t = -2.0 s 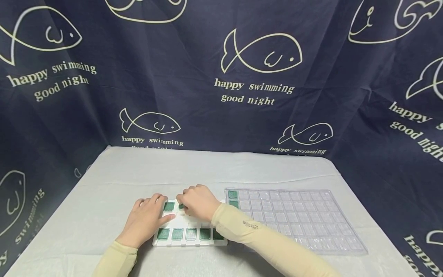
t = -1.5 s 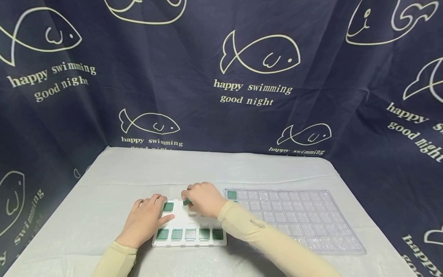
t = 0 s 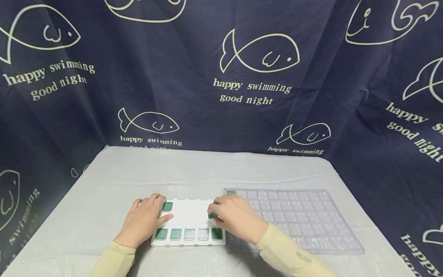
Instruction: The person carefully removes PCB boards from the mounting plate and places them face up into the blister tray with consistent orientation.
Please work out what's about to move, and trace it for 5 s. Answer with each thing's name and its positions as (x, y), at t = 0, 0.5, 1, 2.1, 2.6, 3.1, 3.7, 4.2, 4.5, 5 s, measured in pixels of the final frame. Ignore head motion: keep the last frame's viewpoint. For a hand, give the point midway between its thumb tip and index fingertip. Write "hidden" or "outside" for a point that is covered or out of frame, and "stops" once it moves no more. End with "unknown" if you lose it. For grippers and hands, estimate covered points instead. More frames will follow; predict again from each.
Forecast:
small green PCB board: (213, 215) (229, 223) (236, 227) (236, 230) (234, 230) stops
right hand: (218, 219) (232, 226) (239, 231) stops

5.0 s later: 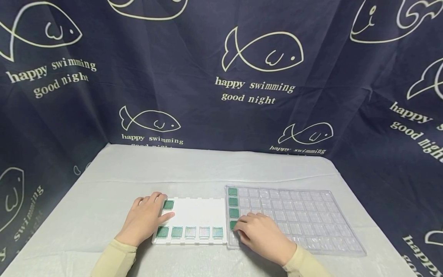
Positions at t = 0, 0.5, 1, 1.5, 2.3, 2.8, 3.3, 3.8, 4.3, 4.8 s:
right hand: (241, 233) (241, 234) (240, 231) (240, 232) (228, 217) (201, 205) (178, 205) (170, 209) stops

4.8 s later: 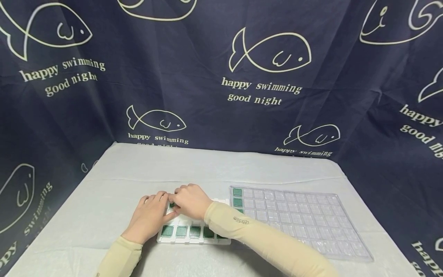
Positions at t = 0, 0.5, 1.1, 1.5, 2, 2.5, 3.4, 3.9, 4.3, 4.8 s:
small green PCB board: (172, 204) (180, 205) (191, 206) (202, 207) (221, 215) (236, 227) (243, 246) stops
right hand: (176, 208) (185, 208) (197, 208) (207, 210) (226, 218) (239, 230) (246, 250) stops

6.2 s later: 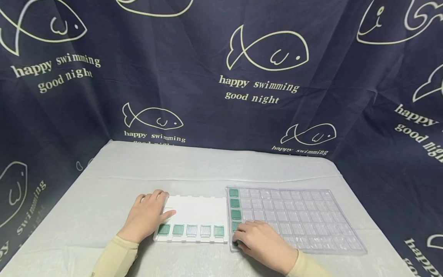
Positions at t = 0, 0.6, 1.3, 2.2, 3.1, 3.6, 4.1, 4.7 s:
right hand: (241, 245) (240, 245) (240, 243) (222, 237) (222, 236) (223, 236) (224, 236) (227, 234)

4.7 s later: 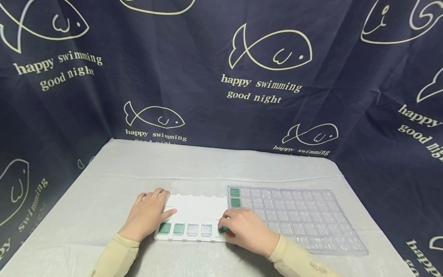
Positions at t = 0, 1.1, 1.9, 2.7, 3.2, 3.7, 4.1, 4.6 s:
small green PCB board: (224, 229) (249, 193) (247, 192) stops
right hand: (228, 233) (254, 196) (251, 195) (248, 196) (248, 195) (249, 195) (249, 193) (245, 195)

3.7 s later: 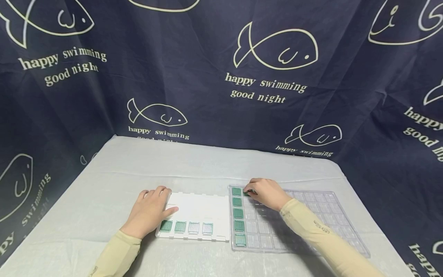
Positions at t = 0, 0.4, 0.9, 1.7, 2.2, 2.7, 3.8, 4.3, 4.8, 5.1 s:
right hand: (251, 194) (251, 193) (247, 195) (215, 225) (211, 235) (210, 233) (210, 233) (210, 232) (212, 231) (214, 232)

